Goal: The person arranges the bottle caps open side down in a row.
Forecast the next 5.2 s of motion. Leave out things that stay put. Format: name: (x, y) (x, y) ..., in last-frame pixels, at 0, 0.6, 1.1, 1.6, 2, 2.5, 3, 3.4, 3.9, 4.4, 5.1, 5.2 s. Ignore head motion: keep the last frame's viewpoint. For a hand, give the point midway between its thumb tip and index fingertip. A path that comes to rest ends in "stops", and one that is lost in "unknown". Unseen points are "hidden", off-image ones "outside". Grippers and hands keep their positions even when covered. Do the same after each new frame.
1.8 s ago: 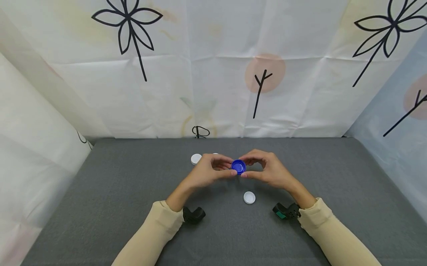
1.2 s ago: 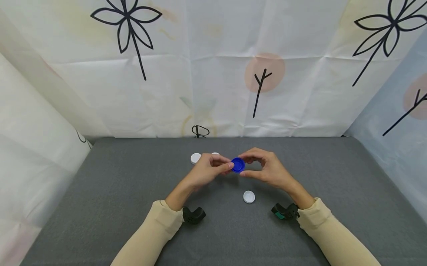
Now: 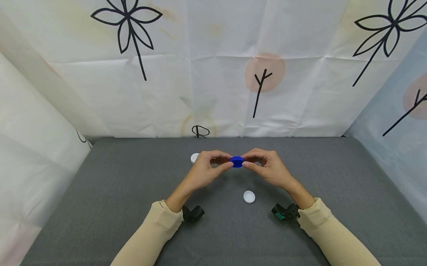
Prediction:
left hand: (233, 163) (231, 162) (232, 164) (232, 166) (234, 166) (234, 165) (233, 159) (232, 158) (232, 159) (230, 157) (239, 178) (240, 182)
right hand: (242, 163) (243, 162) (242, 164) (240, 165) (240, 165) (237, 165) (236, 158) (235, 157) (234, 159) (236, 158) (250, 174) (251, 178)

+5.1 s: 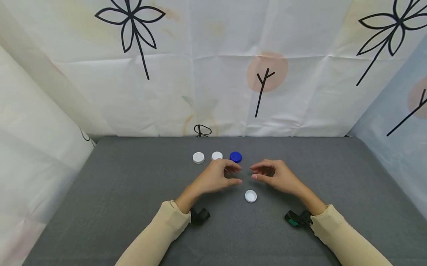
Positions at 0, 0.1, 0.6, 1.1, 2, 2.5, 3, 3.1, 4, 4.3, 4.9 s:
white bottle cap with green logo: (251, 196) (251, 196) (251, 196) (251, 196) (250, 195) (250, 193) (246, 180) (245, 176) (234, 162) stops
left hand: (241, 177) (242, 181) (244, 190) (245, 195) (247, 197) (248, 194) (244, 182) (242, 179) (231, 165) stops
right hand: (252, 174) (253, 177) (254, 189) (254, 196) (252, 198) (251, 196) (248, 184) (246, 180) (234, 165) stops

